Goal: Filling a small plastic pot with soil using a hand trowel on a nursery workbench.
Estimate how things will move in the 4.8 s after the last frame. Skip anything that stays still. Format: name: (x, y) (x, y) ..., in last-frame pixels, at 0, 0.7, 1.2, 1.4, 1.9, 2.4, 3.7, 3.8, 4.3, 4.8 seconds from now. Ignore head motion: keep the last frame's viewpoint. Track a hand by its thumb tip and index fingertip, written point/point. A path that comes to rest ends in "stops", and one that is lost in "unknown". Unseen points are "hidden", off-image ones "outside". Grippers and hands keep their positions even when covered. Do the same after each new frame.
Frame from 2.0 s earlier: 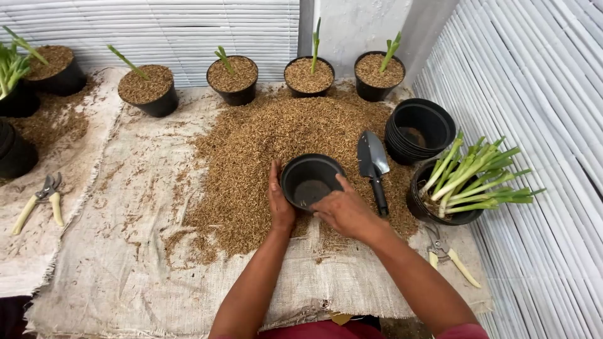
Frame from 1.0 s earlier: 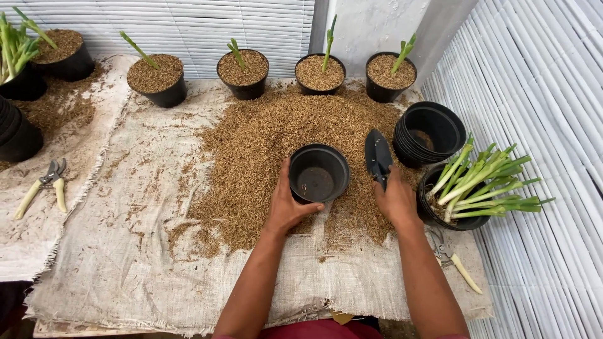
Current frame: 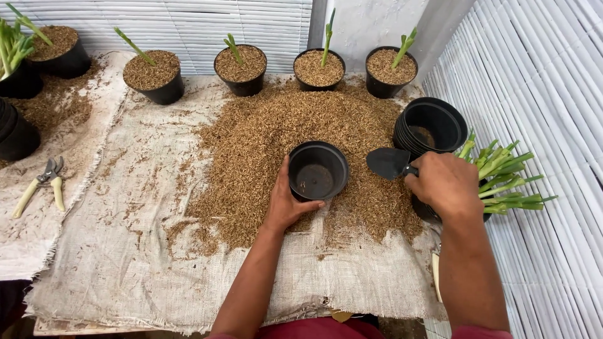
black hand trowel: (399, 166) (365, 150) (389, 176) (377, 166) (379, 164) (372, 165) (366, 156) (367, 153) (357, 158) (357, 171)
right hand: (411, 178)/(417, 170) (380, 165)/(377, 151) (398, 186)/(407, 194) (383, 177)/(394, 192) (391, 175)/(397, 173) (382, 178)/(382, 177) (372, 172)/(375, 166) (372, 168)/(376, 163) (380, 170)/(378, 163) (380, 176)/(380, 174)

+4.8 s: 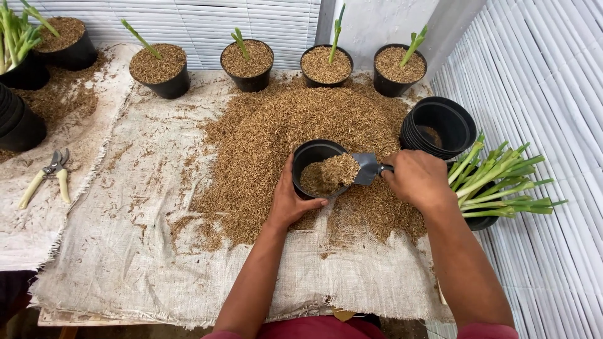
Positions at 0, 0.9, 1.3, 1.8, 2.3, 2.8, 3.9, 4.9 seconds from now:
black hand trowel: (363, 169) (334, 126) (329, 148) (340, 150) (340, 149) (333, 150) (346, 144) (328, 156)
right hand: (386, 176)/(385, 173) (327, 143)/(330, 132) (318, 147)/(326, 165) (339, 156)/(353, 168) (342, 151)/(360, 173) (333, 152)/(350, 173) (350, 141)/(363, 166) (330, 160)/(352, 181)

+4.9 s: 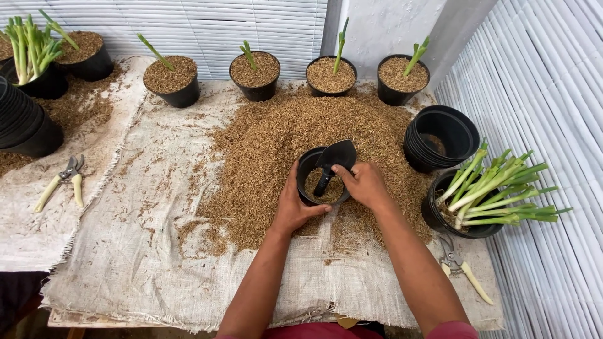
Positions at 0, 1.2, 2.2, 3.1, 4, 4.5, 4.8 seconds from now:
black hand trowel: (333, 164) (330, 155) (389, 130) (373, 170) (398, 178) (383, 174) (373, 170)
right hand: (334, 168)/(356, 188) (332, 159)/(347, 179) (391, 146)/(400, 134) (375, 187)/(379, 183) (406, 192)/(408, 186) (388, 190)/(391, 181) (377, 187)/(379, 179)

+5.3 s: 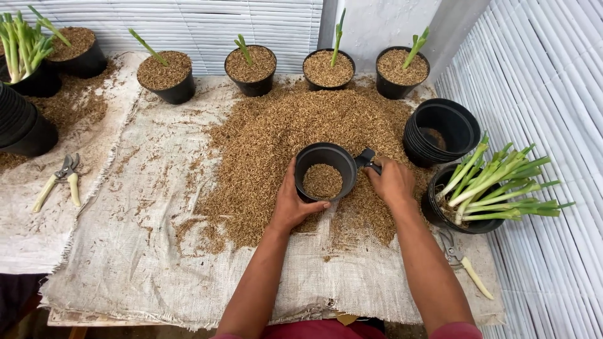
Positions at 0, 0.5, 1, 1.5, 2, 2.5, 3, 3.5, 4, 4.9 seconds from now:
black hand trowel: (366, 159) (374, 161) (366, 162) (352, 176) (367, 167) (366, 124) (329, 155) (347, 152) (347, 151) (330, 154)
right hand: (365, 175)/(373, 173) (381, 176)/(386, 171) (376, 179)/(382, 170) (369, 191)/(369, 184) (385, 184)/(389, 171) (356, 137)/(364, 139) (331, 153)/(332, 160) (344, 154)/(357, 176) (350, 156)/(366, 180) (335, 156)/(350, 179)

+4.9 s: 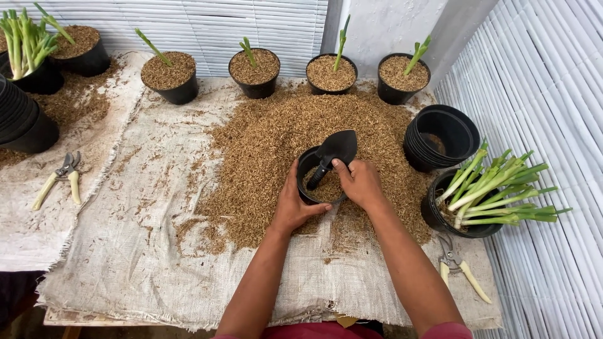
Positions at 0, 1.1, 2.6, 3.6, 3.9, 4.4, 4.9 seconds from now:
black hand trowel: (332, 157) (352, 152) (341, 154) (342, 162) (348, 159) stops
right hand: (337, 159)/(351, 182) (356, 153)/(361, 169) (346, 157)/(357, 180) (346, 165)/(365, 184) (354, 159)/(368, 182) (358, 156)/(370, 180) (361, 157)/(370, 183)

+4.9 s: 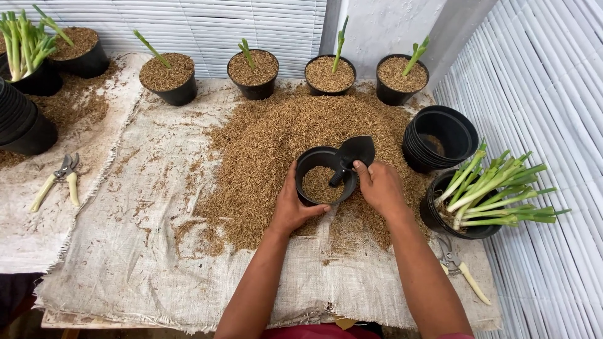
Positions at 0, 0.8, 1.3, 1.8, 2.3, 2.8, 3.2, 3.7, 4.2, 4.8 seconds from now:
black hand trowel: (351, 158) (340, 163) (340, 159) (353, 158) (332, 166) (321, 163) (329, 154) (326, 161) (343, 156) (348, 155)
right hand: (360, 159)/(369, 185) (345, 167)/(359, 190) (345, 160)/(357, 183) (360, 158)/(371, 183) (340, 167)/(352, 189) (327, 164)/(342, 187) (337, 156)/(344, 179) (335, 161)/(346, 185) (349, 159)/(360, 180) (353, 158)/(361, 177)

